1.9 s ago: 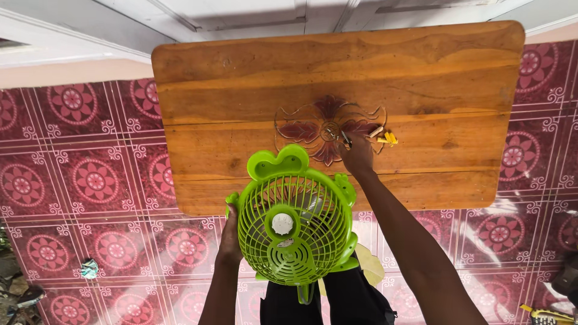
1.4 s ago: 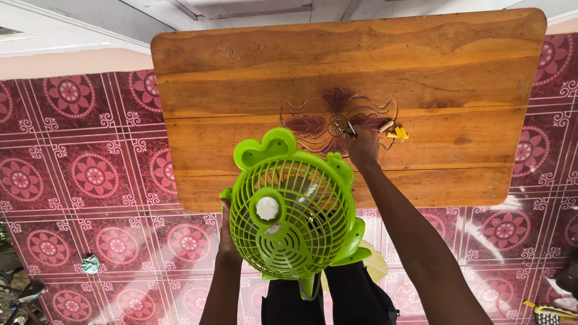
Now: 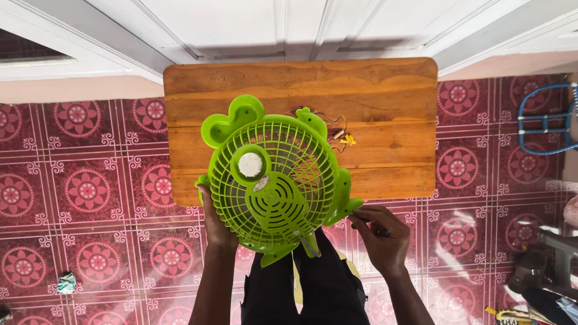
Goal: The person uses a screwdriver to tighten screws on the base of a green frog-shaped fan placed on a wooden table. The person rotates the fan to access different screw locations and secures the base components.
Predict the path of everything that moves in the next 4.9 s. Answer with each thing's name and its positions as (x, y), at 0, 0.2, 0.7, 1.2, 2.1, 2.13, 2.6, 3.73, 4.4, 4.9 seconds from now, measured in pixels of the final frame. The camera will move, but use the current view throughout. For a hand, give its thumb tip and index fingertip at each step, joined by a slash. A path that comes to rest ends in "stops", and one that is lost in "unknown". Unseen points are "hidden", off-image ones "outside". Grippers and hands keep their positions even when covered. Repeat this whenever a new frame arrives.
green frog-shaped fan: (274, 181) (278, 181) (290, 209) (288, 209) (278, 211) (279, 211) (282, 211) (267, 206) stops
black-handled screwdriver: (376, 227) (380, 227) (420, 200) (448, 227) (423, 274) (424, 273) (426, 263) (432, 257) (409, 240) (394, 228)
left hand: (197, 188)/(227, 171) (201, 189)/(231, 172) (198, 212)/(234, 190) (191, 228)/(227, 197) (163, 243)/(208, 199) (163, 244)/(208, 199) (167, 246)/(209, 200) (153, 247)/(196, 194) (160, 246)/(200, 196) (158, 251)/(198, 196)
right hand: (356, 217)/(357, 210) (360, 220)/(361, 213) (389, 191)/(391, 184) (408, 220)/(408, 214) (394, 270)/(391, 260) (394, 269)/(391, 260) (392, 268)/(388, 258) (430, 265)/(421, 243) (421, 255)/(411, 239) (428, 249)/(406, 234)

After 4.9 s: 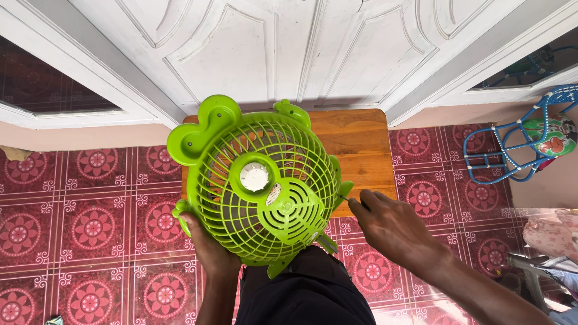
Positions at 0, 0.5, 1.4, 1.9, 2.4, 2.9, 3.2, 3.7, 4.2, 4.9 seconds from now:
green frog-shaped fan: (260, 187) (258, 186) (249, 183) (238, 166) (243, 133) (260, 121) (256, 121) (261, 124) (260, 124) (257, 132)
black-handled screwdriver: (350, 201) (348, 198) (346, 189) (337, 169) (339, 144) (346, 139) (345, 140) (358, 146) (351, 141) (387, 123)
left hand: (181, 214)/(207, 186) (179, 219)/(205, 189) (168, 218)/(195, 185) (157, 206)/(180, 175) (161, 161)/(186, 135) (181, 141)/(202, 121) (178, 139)/(199, 118) (183, 146)/(202, 121) (181, 145)/(202, 121) (173, 150)/(197, 126)
right hand: (374, 213)/(358, 204) (357, 201)/(359, 200) (368, 194)/(357, 188) (354, 176)/(344, 167) (355, 152)/(350, 136) (348, 145)/(359, 141) (357, 149)/(356, 133) (346, 143)/(362, 155) (368, 157)/(362, 148) (367, 141)/(379, 135)

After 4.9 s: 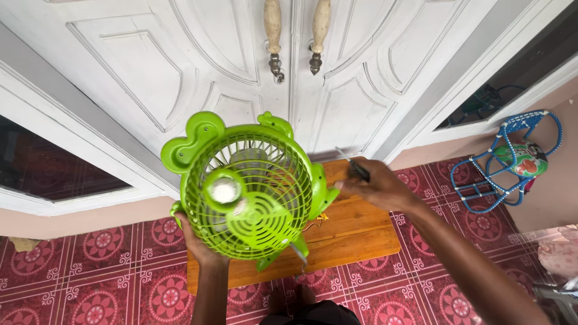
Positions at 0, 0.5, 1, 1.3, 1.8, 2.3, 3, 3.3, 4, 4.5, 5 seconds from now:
green frog-shaped fan: (248, 191) (253, 191) (255, 181) (247, 184) (242, 182) (226, 176) (210, 183) (209, 182) (207, 172) (215, 158) (215, 159)
black-handled screwdriver: (355, 167) (352, 180) (363, 196) (358, 204) (354, 211) (360, 235) (334, 230) (316, 214) (327, 198) (324, 192) (321, 187)
left hand: (176, 217)/(197, 194) (174, 205)/(198, 183) (285, 267)/(293, 259) (314, 245)/(313, 235) (307, 240)/(306, 224) (297, 218)/(289, 199) (301, 226)/(297, 212) (297, 219)/(293, 209) (290, 211)/(285, 200) (290, 204)/(279, 190) (270, 214)/(269, 201)
right hand: (341, 185)/(352, 178) (327, 200)/(350, 196) (337, 206)/(357, 206) (331, 217)/(350, 218) (343, 216)/(356, 217) (364, 246)/(364, 236) (340, 242)/(340, 231) (345, 227)/(330, 221) (313, 199)/(318, 199) (319, 216)/(317, 209) (308, 196)/(317, 198)

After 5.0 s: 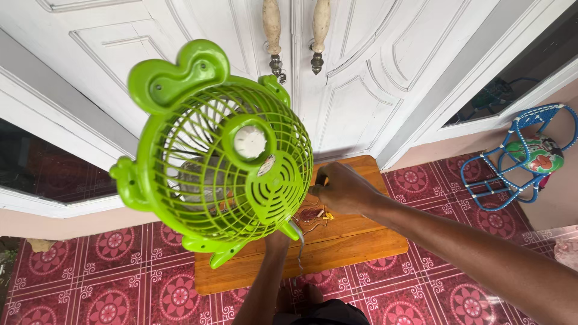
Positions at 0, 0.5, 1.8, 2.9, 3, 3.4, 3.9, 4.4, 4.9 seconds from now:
green frog-shaped fan: (223, 158) (224, 150) (220, 160) (224, 154) (227, 154) (251, 169) (276, 182) (265, 193) (257, 213)
black-handled screwdriver: (324, 181) hidden (320, 179) (359, 206) (358, 203) (344, 179) (364, 188) (342, 207) (325, 219)
left hand: (277, 211)/(276, 198) (297, 199)/(285, 189) (285, 208)/(275, 201) (297, 215)/(292, 201) (297, 213)/(294, 199) (282, 223)/(282, 205) (236, 272)/(249, 227) (225, 234)/(240, 221) (219, 241)/(233, 239)
right hand: (311, 191)/(320, 193) (334, 201)/(329, 192) (308, 184)/(312, 185) (330, 214)/(346, 209) (328, 213)/(342, 207) (323, 199)/(321, 183) (344, 199)/(341, 192) (323, 214)/(338, 221) (315, 222)/(318, 231)

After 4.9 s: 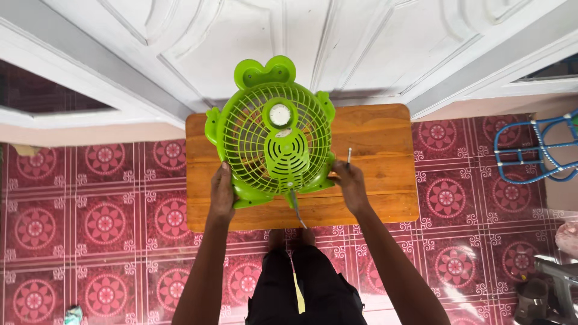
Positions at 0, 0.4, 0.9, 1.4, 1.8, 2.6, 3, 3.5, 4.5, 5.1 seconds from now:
green frog-shaped fan: (273, 140) (255, 151) (254, 162) (258, 160) (261, 153) (297, 124) (310, 115) (316, 117) (317, 112) (319, 111)
black-handled screwdriver: (349, 161) (335, 178) (320, 169) (318, 166) (339, 168) (347, 236) (318, 233) (305, 234) (313, 233) (306, 224)
left hand: (225, 163)/(241, 162) (216, 169)/(229, 174) (220, 181)/(231, 183) (225, 179)/(237, 180) (227, 174)/(239, 173) (249, 158)/(261, 149) (247, 158)/(266, 150) (257, 159)/(269, 145) (249, 158)/(267, 145) (252, 157)/(268, 147)
right hand: (337, 162)/(337, 173) (327, 180)/(330, 179) (311, 174)/(317, 172) (311, 171)/(314, 171) (326, 172)/(330, 171) (327, 220)/(324, 213) (296, 218)/(294, 211) (293, 221)/(290, 209) (319, 243)/(315, 226) (322, 244)/(307, 222)

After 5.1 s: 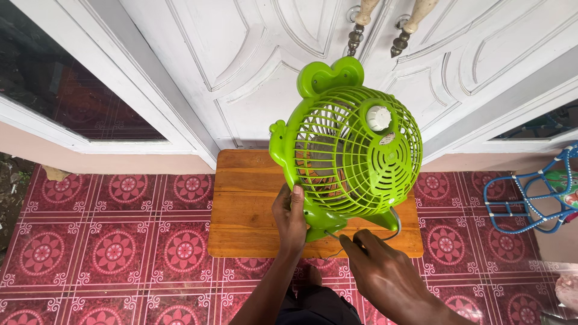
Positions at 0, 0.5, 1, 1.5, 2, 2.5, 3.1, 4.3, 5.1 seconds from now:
green frog-shaped fan: (350, 153) (347, 147) (346, 146) (347, 144) (350, 142) (352, 142) (348, 138) (334, 140) (341, 142)
black-handled screwdriver: (343, 241) (331, 232) (332, 231) (332, 229) (330, 231) (333, 229) (333, 228) (337, 234) (329, 230)
right hand: (357, 259)/(344, 239) (351, 248)/(345, 237) (353, 247)/(348, 237) (354, 249)/(350, 239) (350, 250)/(346, 240) (354, 242)/(350, 231) (349, 250)/(348, 237) (343, 248)/(348, 234) (355, 251)/(347, 236)

